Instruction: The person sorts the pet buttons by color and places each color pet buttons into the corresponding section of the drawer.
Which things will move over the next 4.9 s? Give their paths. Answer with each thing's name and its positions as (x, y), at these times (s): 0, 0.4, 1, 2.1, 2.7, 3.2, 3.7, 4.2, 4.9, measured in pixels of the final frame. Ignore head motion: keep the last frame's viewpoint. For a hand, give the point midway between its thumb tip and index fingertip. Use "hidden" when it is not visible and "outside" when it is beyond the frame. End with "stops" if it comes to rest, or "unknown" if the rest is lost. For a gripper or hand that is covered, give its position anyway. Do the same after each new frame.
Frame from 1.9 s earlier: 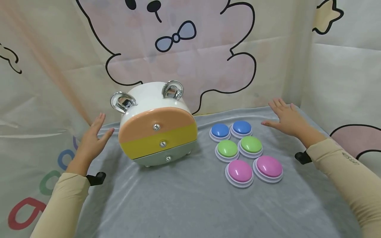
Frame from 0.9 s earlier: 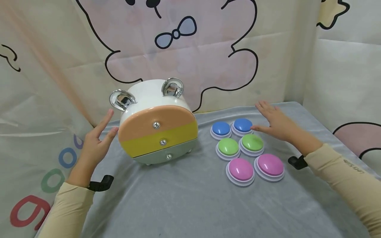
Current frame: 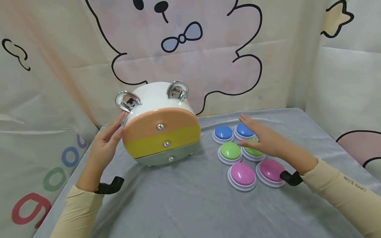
right hand: (242, 131) (230, 139) (215, 146) (180, 146) (168, 134) (163, 130) (160, 128) stops

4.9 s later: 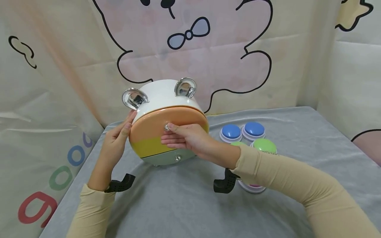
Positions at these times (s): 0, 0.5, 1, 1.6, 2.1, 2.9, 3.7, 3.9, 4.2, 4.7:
orange drawer with silver knob: (167, 124) (169, 127) (169, 131) (171, 136) (172, 140) (173, 142) stops
right hand: (167, 129) (169, 134) (170, 141) (173, 152) (175, 160) (176, 167) (178, 171) (178, 171) (181, 178) (206, 179)

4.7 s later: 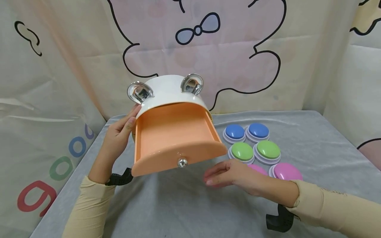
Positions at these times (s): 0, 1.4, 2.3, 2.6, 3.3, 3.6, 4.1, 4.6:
blue pet button: (235, 134) (235, 134) (235, 134) (234, 133) (234, 123) (233, 113) (228, 109) (226, 103)
right hand: (208, 179) (238, 123) (237, 129) (237, 131) (237, 120) (236, 110) (234, 104) (232, 98)

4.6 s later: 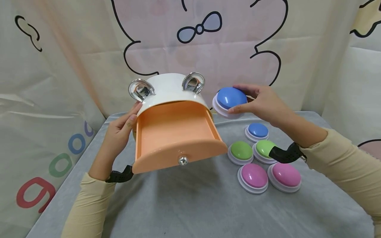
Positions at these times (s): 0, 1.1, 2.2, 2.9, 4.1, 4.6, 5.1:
blue pet button: (230, 102) (190, 103) (161, 127) (158, 138) stops
right hand: (233, 97) (193, 98) (162, 123) (160, 135) (160, 137) (194, 117) (230, 112)

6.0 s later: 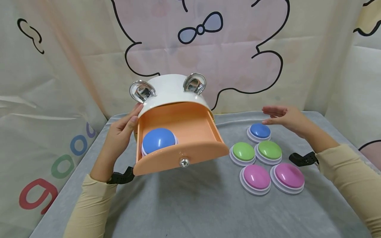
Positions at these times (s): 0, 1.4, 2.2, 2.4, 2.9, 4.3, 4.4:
blue pet button: (259, 133) (259, 133) (259, 132) (258, 132) (250, 113) (230, 110) (228, 109)
right hand: (266, 115) (269, 128) (263, 131) (262, 130) (255, 110) (235, 103) (233, 103)

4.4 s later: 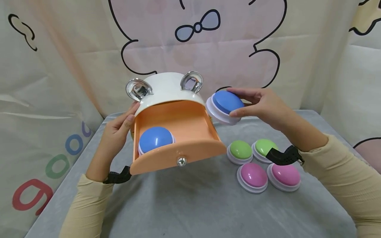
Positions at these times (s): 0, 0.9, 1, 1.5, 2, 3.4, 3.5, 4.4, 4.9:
blue pet button: (226, 107) (203, 115) (200, 116) (194, 119) (191, 123) (190, 126) stops
right hand: (230, 102) (209, 108) (207, 109) (199, 115) (195, 118) (194, 117) (197, 115) (197, 169) (188, 174)

